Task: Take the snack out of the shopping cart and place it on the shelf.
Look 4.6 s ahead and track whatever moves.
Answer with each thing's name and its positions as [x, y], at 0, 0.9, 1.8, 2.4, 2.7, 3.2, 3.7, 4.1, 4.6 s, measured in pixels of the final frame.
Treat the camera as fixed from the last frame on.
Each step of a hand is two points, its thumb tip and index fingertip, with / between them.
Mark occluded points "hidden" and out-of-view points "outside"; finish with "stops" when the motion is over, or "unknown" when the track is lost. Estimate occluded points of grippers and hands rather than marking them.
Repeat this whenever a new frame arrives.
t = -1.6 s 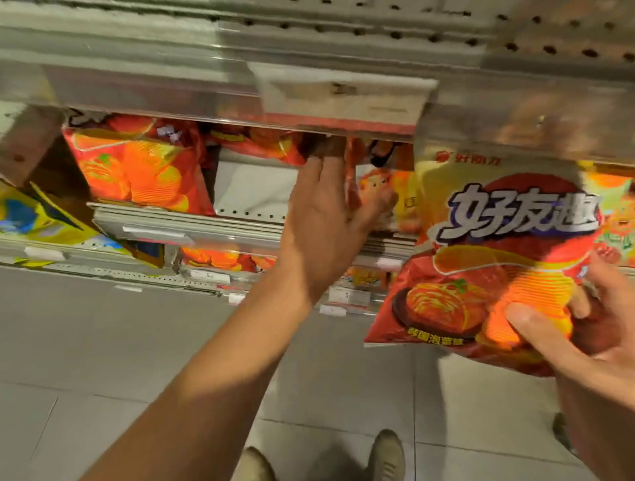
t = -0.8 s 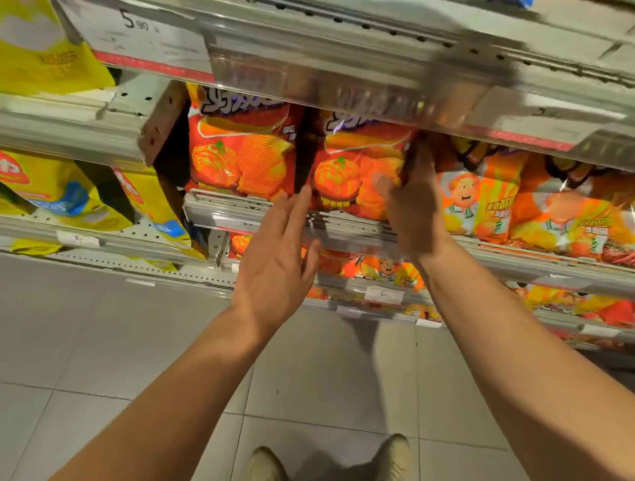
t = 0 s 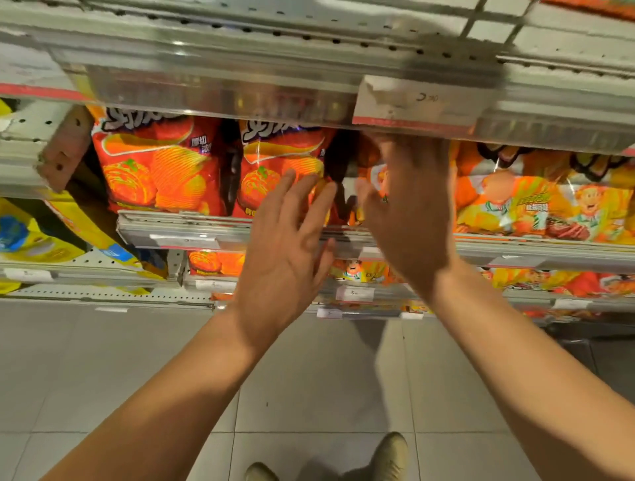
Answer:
left hand: [328, 236]/[320, 186] [512, 304]/[478, 247] outside outside outside outside outside outside unknown
right hand: [358, 178]/[369, 124] [579, 305]/[606, 248] outside outside outside outside outside outside unknown

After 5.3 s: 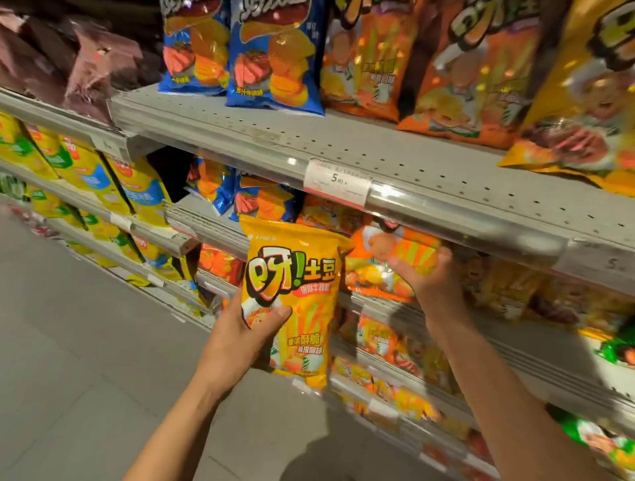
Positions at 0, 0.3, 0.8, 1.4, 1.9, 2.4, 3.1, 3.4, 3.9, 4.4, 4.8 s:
yellow potato stick bag: [293, 300] [245, 259] [213, 245] [212, 239] [265, 252] [460, 307] [627, 347] [609, 346] [599, 341] [619, 335] [619, 335]
orange potato stick bag: [392, 260] [319, 225] [314, 228] [312, 224] [353, 227] [333, 241] stops
left hand: [284, 307]/[276, 289] [240, 266]/[233, 253] [212, 255]/[209, 232] [212, 251]/[215, 233] [263, 261]/[269, 241] [459, 300]/[457, 277] [633, 320]/[617, 338] [632, 320]/[568, 319] [599, 339]/[573, 311] outside outside
right hand: [382, 258]/[397, 247] [323, 223]/[329, 212] [321, 225]/[352, 220] [313, 235]/[324, 235] [342, 255]/[354, 240] [504, 345]/[522, 317] [608, 370]/outside [619, 369]/[634, 361] [612, 368]/[626, 365] outside outside

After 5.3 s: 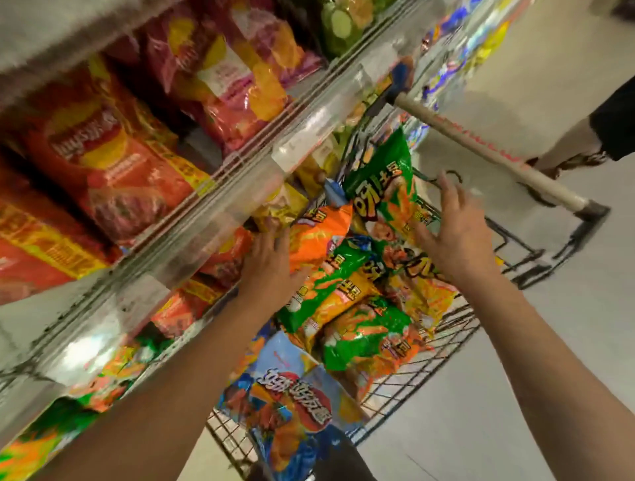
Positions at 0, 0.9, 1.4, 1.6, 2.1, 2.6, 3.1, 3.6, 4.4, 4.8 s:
green potato stick bag: [389, 198] [407, 241] [309, 419] outside outside outside outside outside outside outside
orange potato stick bag: [316, 238] [289, 262] outside outside outside outside outside outside hidden hidden
left hand: [309, 268]/[283, 226] [288, 283]/[267, 243] outside/[119, 473] outside outside outside outside outside unknown
right hand: [413, 221]/[442, 180] [400, 269]/[418, 237] [303, 454]/[325, 391] outside outside outside outside outside outside unknown

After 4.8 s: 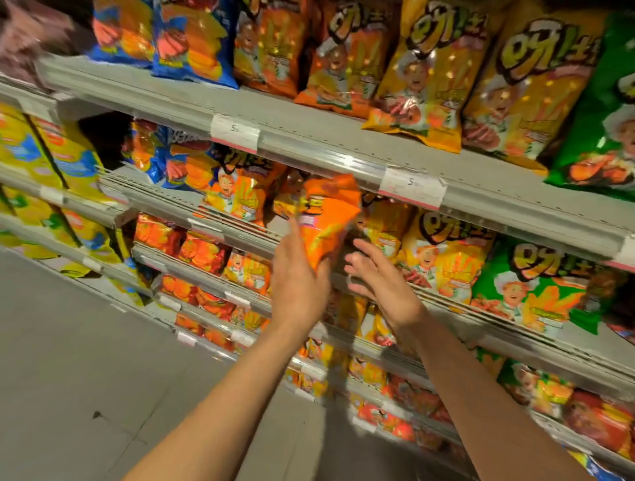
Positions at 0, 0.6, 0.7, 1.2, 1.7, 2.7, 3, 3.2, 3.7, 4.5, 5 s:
orange potato stick bag: [325, 218] [350, 244] [344, 237] [299, 212] [304, 210] stops
left hand: [329, 257]/[292, 217] [277, 250]/[280, 229] [274, 249]/[277, 229] [269, 234]/[273, 211] [272, 242]/[278, 216] [468, 348]/[470, 314] outside outside outside outside outside
right hand: [346, 260]/[348, 247] [363, 228]/[363, 225] [360, 224]/[358, 220] [312, 200]/[318, 199] [314, 207]/[335, 200] [497, 344]/[532, 321] outside outside outside outside outside

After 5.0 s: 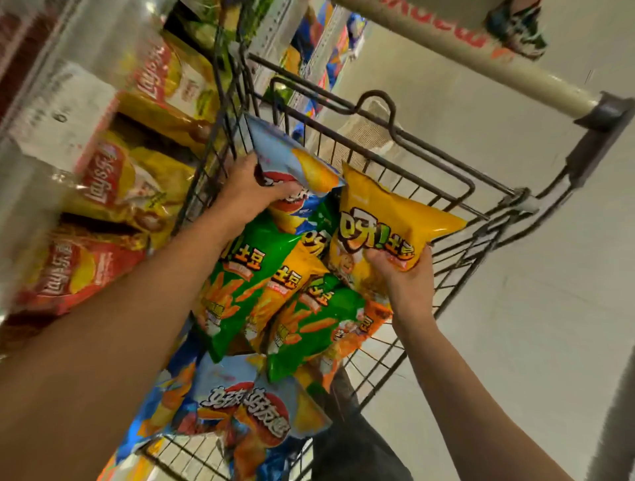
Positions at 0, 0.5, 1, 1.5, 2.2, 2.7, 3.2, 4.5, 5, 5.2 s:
yellow potato stick bag: [385, 236] [406, 226] outside outside outside outside outside outside outside outside
blue chip bag: [293, 177] [231, 201] outside hidden hidden hidden hidden hidden hidden hidden
left hand: [293, 188]/[272, 164] [209, 180]/[161, 144] outside unknown
right hand: [368, 254]/[398, 238] [382, 275]/[412, 230] outside unknown

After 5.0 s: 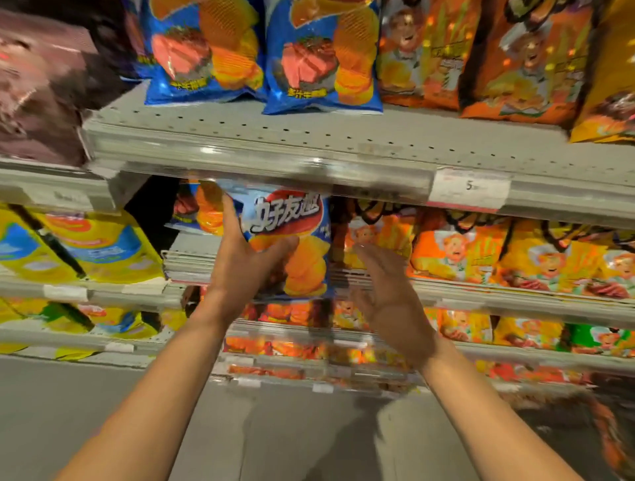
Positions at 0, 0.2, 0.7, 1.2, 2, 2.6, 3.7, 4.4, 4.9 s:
blue chip bag: [286, 241] [283, 222] [286, 224] [290, 221] [279, 221] [198, 211] [187, 210] [254, 226] hidden
left hand: [292, 238]/[247, 195] [292, 211]/[267, 195] [299, 225]/[277, 196] [279, 190]/[269, 181] [273, 221]/[253, 204] [197, 225]/[178, 195] [234, 270]/[226, 231] [417, 304]/[427, 268] outside
right hand: [352, 288]/[355, 250] [346, 293]/[347, 250] [331, 278]/[337, 232] [310, 287]/[301, 242] [301, 282]/[295, 240] [218, 277]/[224, 225] [233, 221]/[225, 184] [508, 324]/[524, 285] outside

